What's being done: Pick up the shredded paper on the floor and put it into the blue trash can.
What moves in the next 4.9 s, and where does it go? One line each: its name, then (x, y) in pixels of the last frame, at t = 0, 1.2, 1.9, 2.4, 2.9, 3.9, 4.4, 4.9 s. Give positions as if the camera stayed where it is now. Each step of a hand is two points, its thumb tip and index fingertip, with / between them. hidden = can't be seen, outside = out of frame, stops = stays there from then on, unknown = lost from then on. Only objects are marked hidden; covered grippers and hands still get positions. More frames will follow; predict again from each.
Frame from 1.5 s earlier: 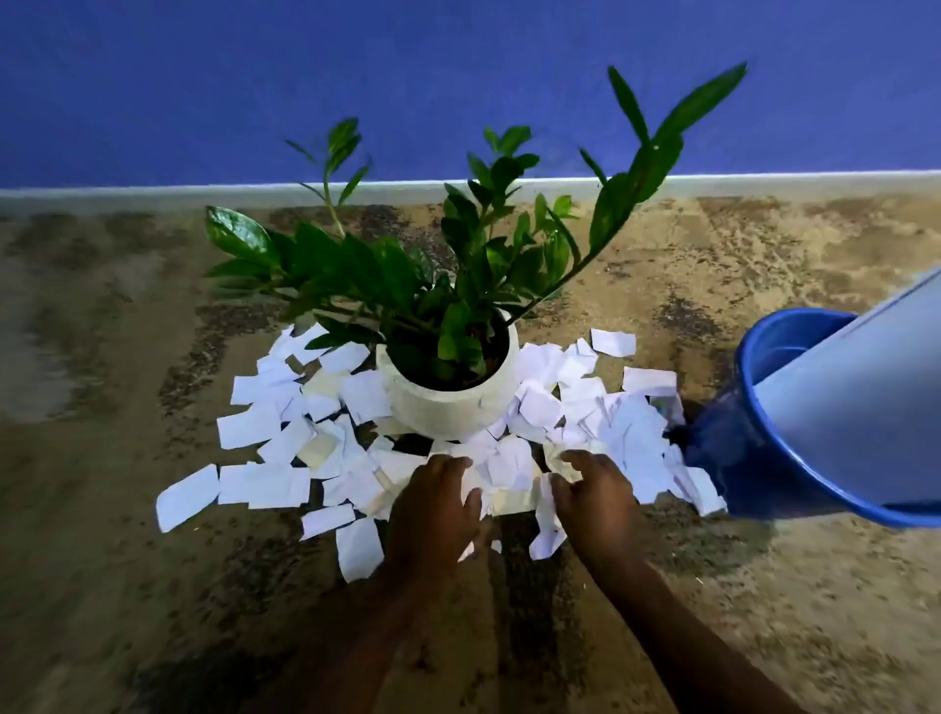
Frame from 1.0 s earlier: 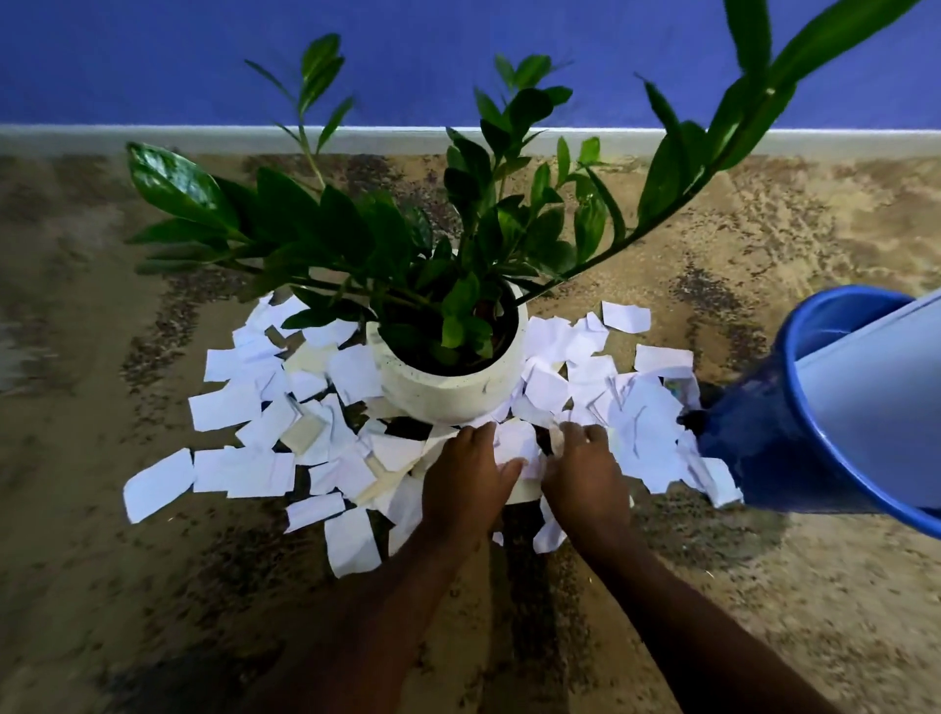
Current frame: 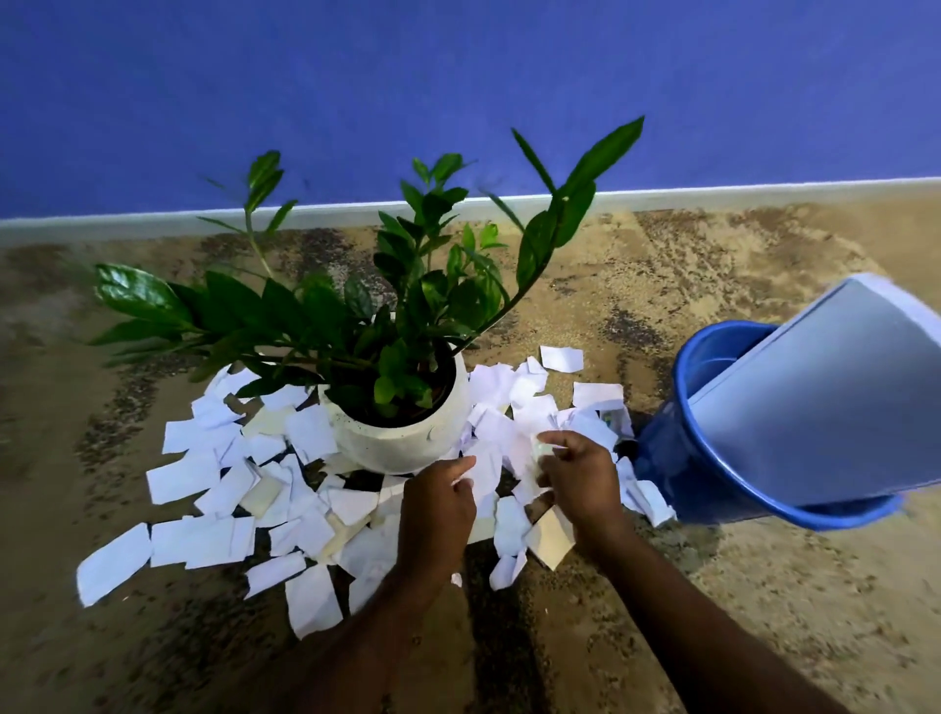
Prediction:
white paper scrap: (468, 473) (795, 361) hidden hidden hidden hidden hidden hidden
bunch of pale paper scraps: (544, 453) (835, 373) hidden hidden hidden hidden hidden hidden
cream paper scrap: (550, 537) (550, 537) (550, 537) (550, 537) (547, 532) (590, 481) (863, 409) hidden
white paper scrap: hidden hidden hidden (428, 494) (440, 488) (495, 448) (796, 426) hidden
left hand: (465, 475)/(471, 457) (772, 373)/(786, 361) (577, 454)/(581, 430) (470, 553)/(455, 498) (469, 535)/(460, 489) (493, 456)/(497, 436) (778, 423)/(766, 384) (676, 462)/(661, 415)
right hand: (548, 463)/(536, 442) (865, 375)/(857, 353) (665, 434)/(662, 411) (553, 555)/(573, 516) (547, 541)/(565, 499) (616, 472)/(611, 451) (900, 413)/(919, 363) (772, 454)/(780, 415)

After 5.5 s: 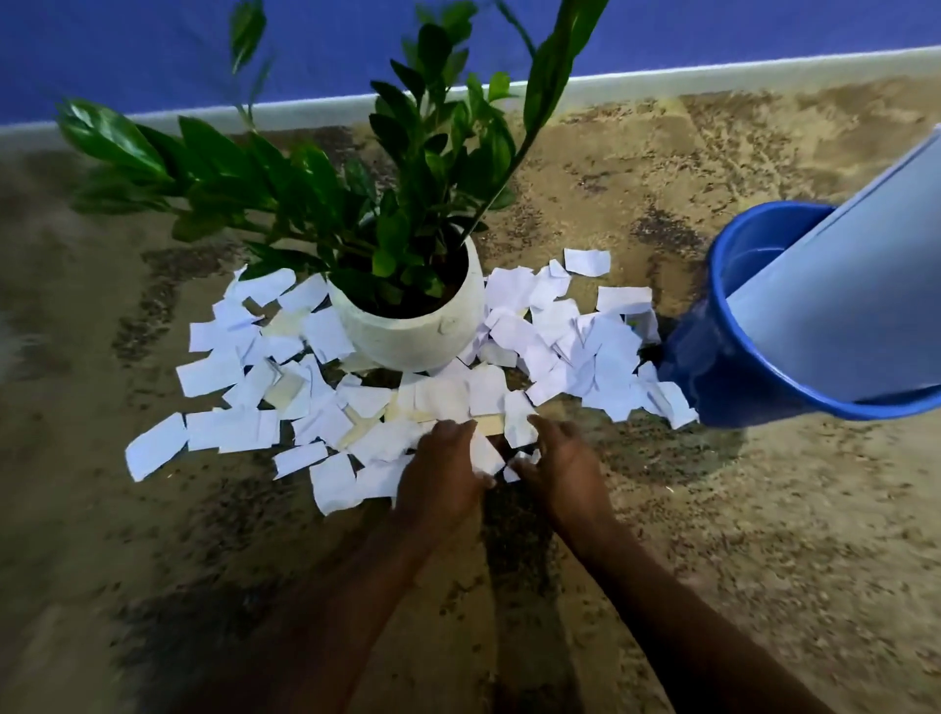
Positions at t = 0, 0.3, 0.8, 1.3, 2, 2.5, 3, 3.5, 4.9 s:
white paper scrap: (519, 418) (516, 417) (513, 411) (536, 382) hidden hidden hidden hidden hidden
off-white paper scrap: (484, 453) (471, 431) (451, 397) (516, 389) hidden hidden hidden hidden hidden
small folded paper scrap: (518, 467) (518, 467) (518, 467) (518, 467) (518, 467) (518, 467) (517, 465) (524, 461) (831, 309)
left hand: (495, 469)/(471, 414) (489, 443)/(480, 416) (454, 396)/(455, 378) (497, 378)/(505, 373) (876, 233)/(882, 143) (497, 425)/(488, 386) (463, 470)/(436, 424) (439, 467)/(424, 428) (870, 197)/(853, 179)
right hand: (513, 460)/(528, 416) (506, 434)/(525, 395) (513, 424)/(527, 396) (542, 393)/(542, 399) (940, 266)/outside (594, 456)/(591, 432) (508, 483)/(519, 451) (522, 469)/(520, 459) (888, 309)/(912, 254)

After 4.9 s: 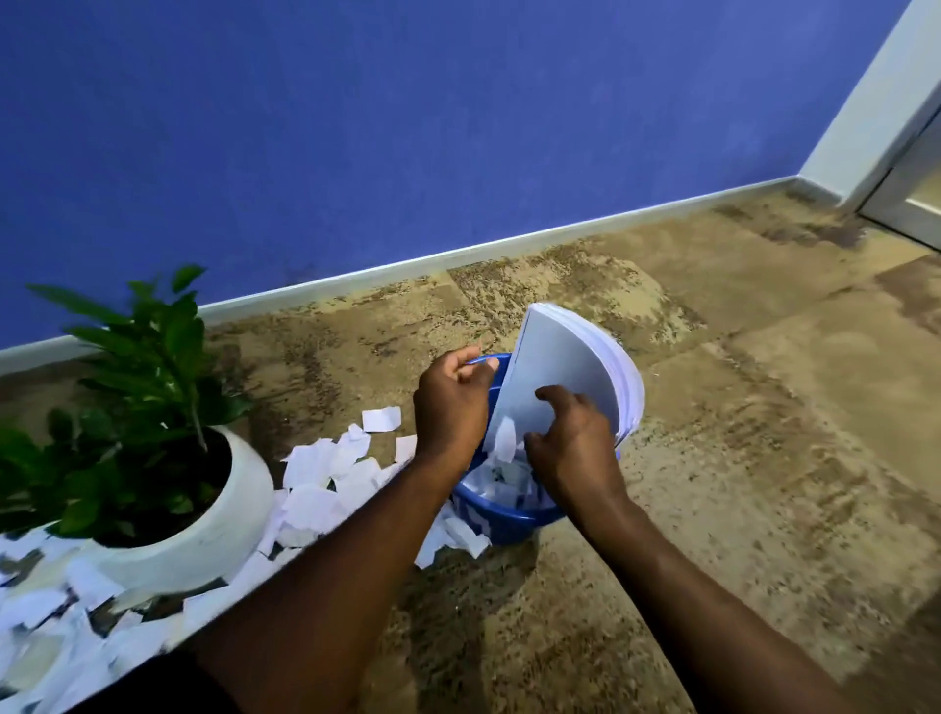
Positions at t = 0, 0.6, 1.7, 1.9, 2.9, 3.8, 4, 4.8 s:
white paper scrap: hidden hidden (287, 565) (282, 559) (481, 377) hidden hidden hidden
white paper scrap: hidden hidden (350, 538) (359, 524) (535, 390) hidden hidden hidden
white paper scrap: hidden hidden hidden hidden (389, 581) (389, 581) (389, 581) (398, 556)
left hand: (488, 362)/(482, 349) (315, 548)/(295, 517) (265, 584)/(272, 559) (265, 577)/(275, 551) (467, 390)/(463, 399) (383, 492)/(381, 470) (394, 597)/(381, 569) (386, 574)/(375, 549)
right hand: (535, 431)/(539, 388) (381, 529)/(382, 498) (358, 546)/(368, 544) (357, 526)/(365, 531) (537, 400)/(539, 429) (376, 532)/(369, 511) (409, 572)/(411, 534) (423, 545)/(416, 523)

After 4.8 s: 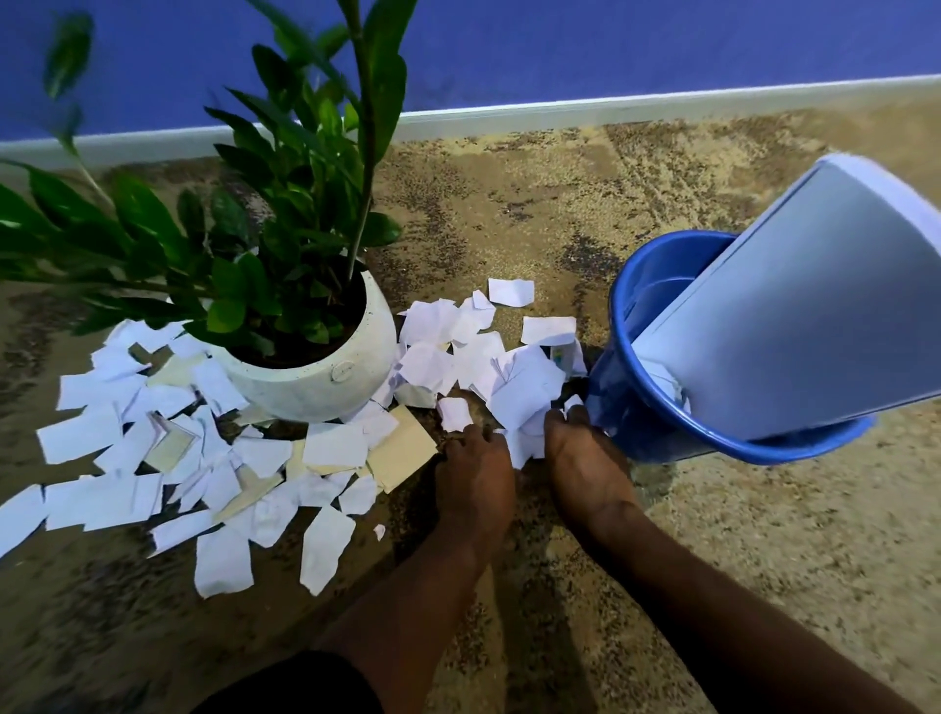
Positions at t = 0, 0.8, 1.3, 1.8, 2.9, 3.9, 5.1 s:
white paper scrap: (522, 445) (737, 297) hidden hidden hidden hidden hidden
left hand: (505, 459)/(494, 430) (710, 306)/(678, 324) (585, 333)/(580, 307) (524, 432)/(505, 374) (486, 429)/(494, 397) (503, 409)/(494, 395) (499, 394)/(465, 380)
right hand: (555, 442)/(548, 416) (791, 299)/(774, 274) (703, 347)/(693, 316) (557, 454)/(560, 422) (505, 438)/(536, 390) (502, 430)/(525, 374) (540, 394)/(536, 376)

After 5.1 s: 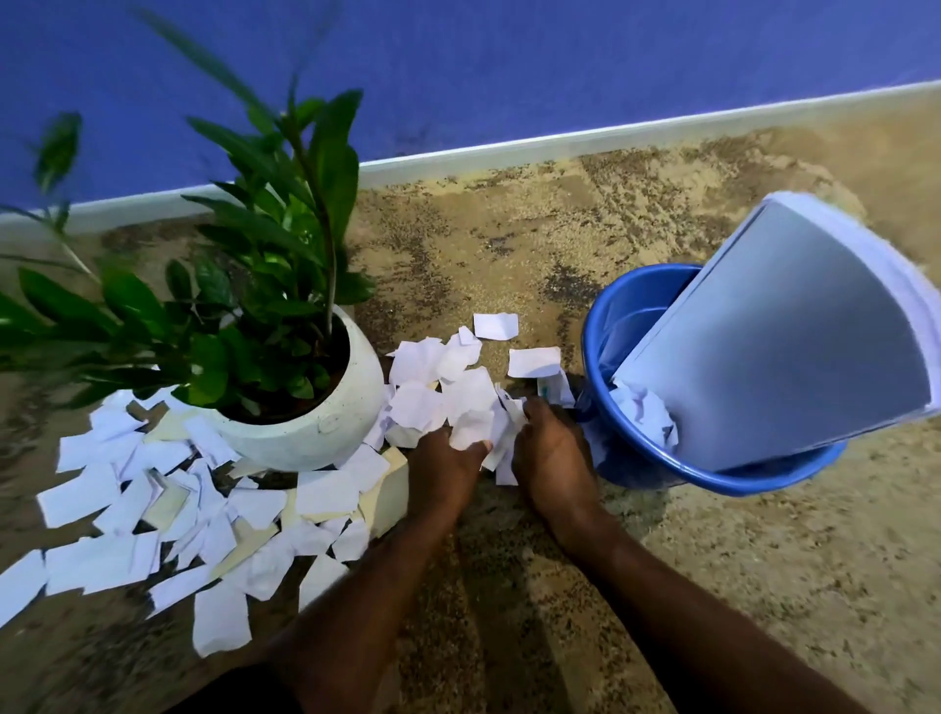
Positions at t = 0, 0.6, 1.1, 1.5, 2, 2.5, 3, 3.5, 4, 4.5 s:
bunch of white paper scraps: (507, 427) (652, 355) (844, 360) hidden hidden hidden hidden hidden hidden hidden
white paper scrap: (470, 428) (547, 334) (697, 317) hidden hidden hidden hidden hidden hidden hidden
white paper scrap: hidden (569, 455) (569, 455) (569, 455) (569, 455) (557, 439) (555, 454) (572, 404) hidden hidden
left hand: (486, 431)/(453, 418) (574, 359)/(543, 359) (705, 322)/(664, 370) (667, 346)/(649, 308) (534, 502)/(506, 439) (519, 436)/(491, 431) (508, 466)/(499, 446) (484, 427)/(482, 427) (636, 348)/(633, 307) (510, 487)/(471, 439)
right hand: (525, 430)/(521, 411) (683, 367)/(671, 373) (780, 369)/(800, 325) (746, 385)/(743, 339) (545, 504)/(542, 459) (547, 449)/(549, 423) (555, 458)/(552, 438) (556, 451)/(552, 423) (696, 385)/(688, 355) (568, 528)/(566, 506)

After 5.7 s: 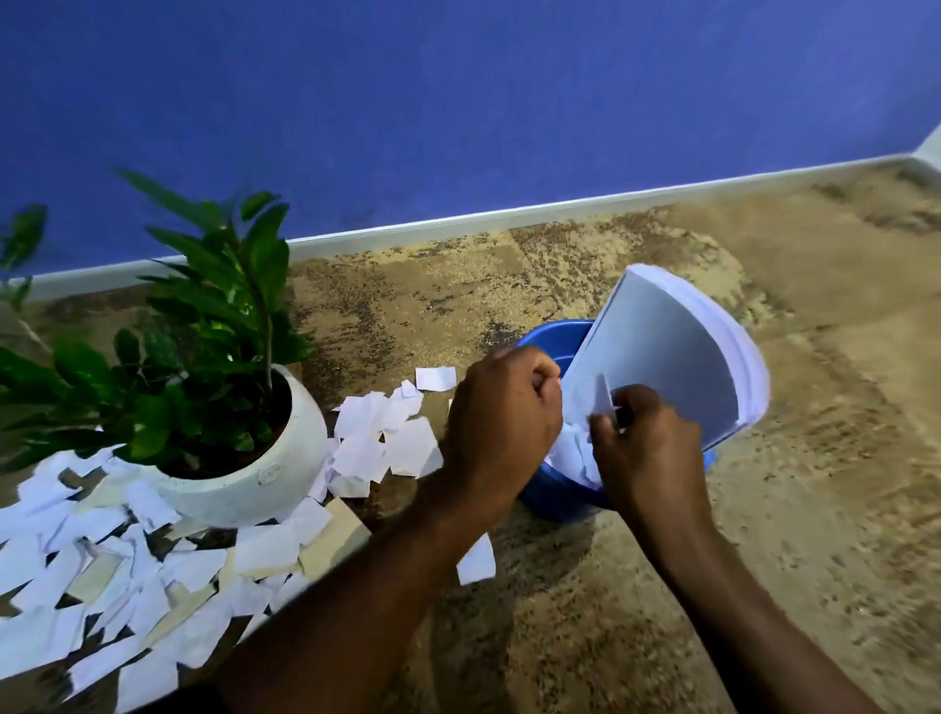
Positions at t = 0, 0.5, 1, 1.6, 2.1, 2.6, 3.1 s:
white paper scrap: (475, 559) (475, 559) (460, 536) (464, 497) hidden hidden hidden
small white paper scrap: hidden hidden (419, 546) (422, 489) hidden hidden hidden
left hand: (544, 377)/(552, 374) (454, 469)/(447, 449) (427, 545)/(405, 515) (413, 483)/(414, 472) (572, 385)/(552, 354) (424, 484)/(415, 450) (419, 467)/(411, 439)
right hand: (605, 413)/(608, 416) (489, 524)/(485, 510) (459, 556)/(480, 540) (466, 514)/(465, 498) (601, 408)/(644, 370) (456, 520)/(477, 481) (456, 503)/(465, 487)

